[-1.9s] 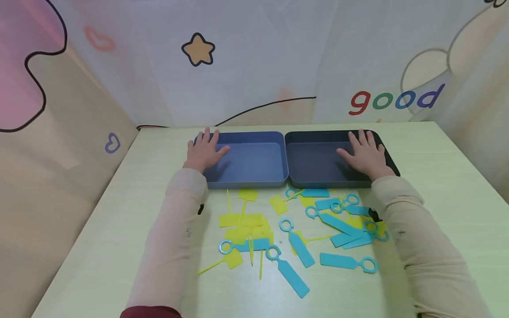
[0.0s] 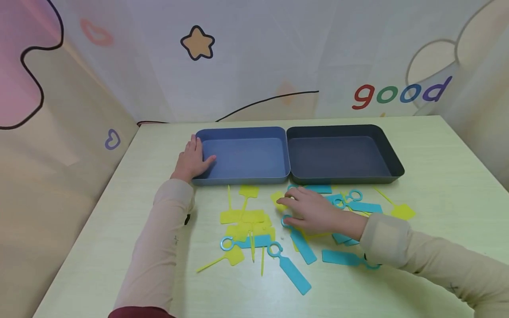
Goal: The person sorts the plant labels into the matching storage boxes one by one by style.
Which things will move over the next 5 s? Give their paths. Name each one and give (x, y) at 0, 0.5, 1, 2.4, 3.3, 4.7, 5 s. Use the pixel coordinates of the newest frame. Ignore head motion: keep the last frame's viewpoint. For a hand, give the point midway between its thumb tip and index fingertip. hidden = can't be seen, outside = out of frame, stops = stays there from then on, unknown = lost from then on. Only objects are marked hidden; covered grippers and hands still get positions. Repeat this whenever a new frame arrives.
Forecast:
blue ring-top plant label: (301, 243) (301, 244) (302, 251) (314, 156) (319, 156) stops
right hand: (282, 209) (285, 216) (295, 218) (333, 152) (339, 156) (315, 168) (308, 190)

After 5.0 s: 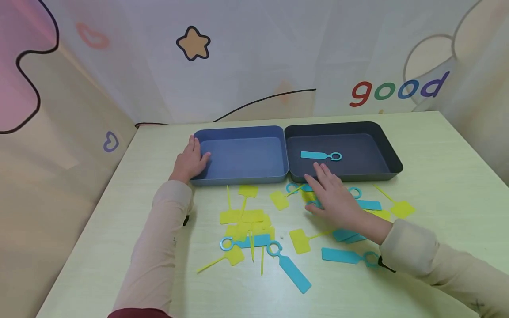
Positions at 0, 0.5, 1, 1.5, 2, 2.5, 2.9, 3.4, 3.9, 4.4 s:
blue ring-top plant label: (332, 216) (332, 216) (330, 220) (331, 223) (327, 207) (327, 186) (327, 161) (333, 152) (334, 160) (335, 163)
right hand: (306, 189) (314, 207) (322, 212) (325, 208) (323, 199) (321, 170) (328, 147) (339, 143) (339, 150) (339, 152)

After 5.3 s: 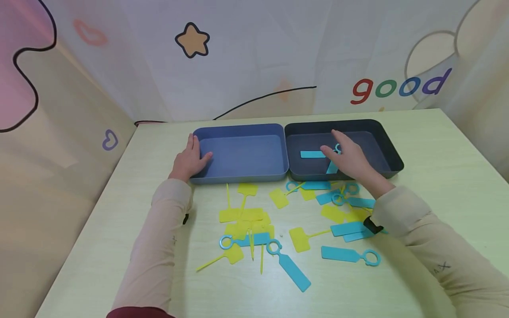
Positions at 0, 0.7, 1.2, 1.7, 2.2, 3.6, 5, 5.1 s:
blue ring-top plant label: (290, 268) (290, 268) (290, 268) (297, 266) (294, 260) (319, 156) (317, 163) (315, 163)
right hand: (325, 141) (289, 201) (277, 234) (280, 238) (284, 228) (337, 151) stops

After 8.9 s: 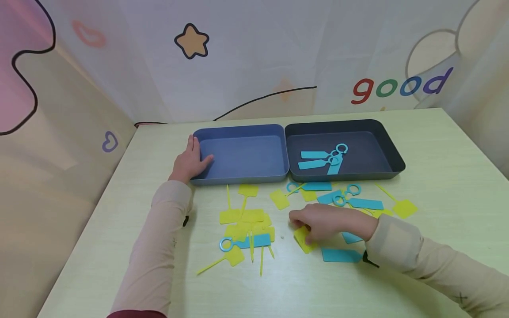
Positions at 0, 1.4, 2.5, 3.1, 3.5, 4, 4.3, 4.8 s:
yellow T-shaped plant label: (304, 238) (266, 157) (255, 156) stops
right hand: (303, 231) (276, 153) (264, 154) (264, 157) (261, 156) (250, 185) (254, 202) (259, 216)

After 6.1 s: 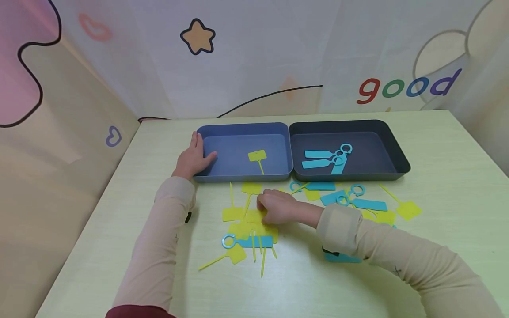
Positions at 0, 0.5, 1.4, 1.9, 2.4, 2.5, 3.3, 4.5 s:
yellow T-shaped plant label: (254, 216) (255, 216) (251, 218) (252, 217) (256, 214) (256, 214) (253, 150) (255, 161)
right hand: (267, 212) (259, 210) (261, 210) (261, 209) (266, 207) (265, 206) (262, 153) (265, 162)

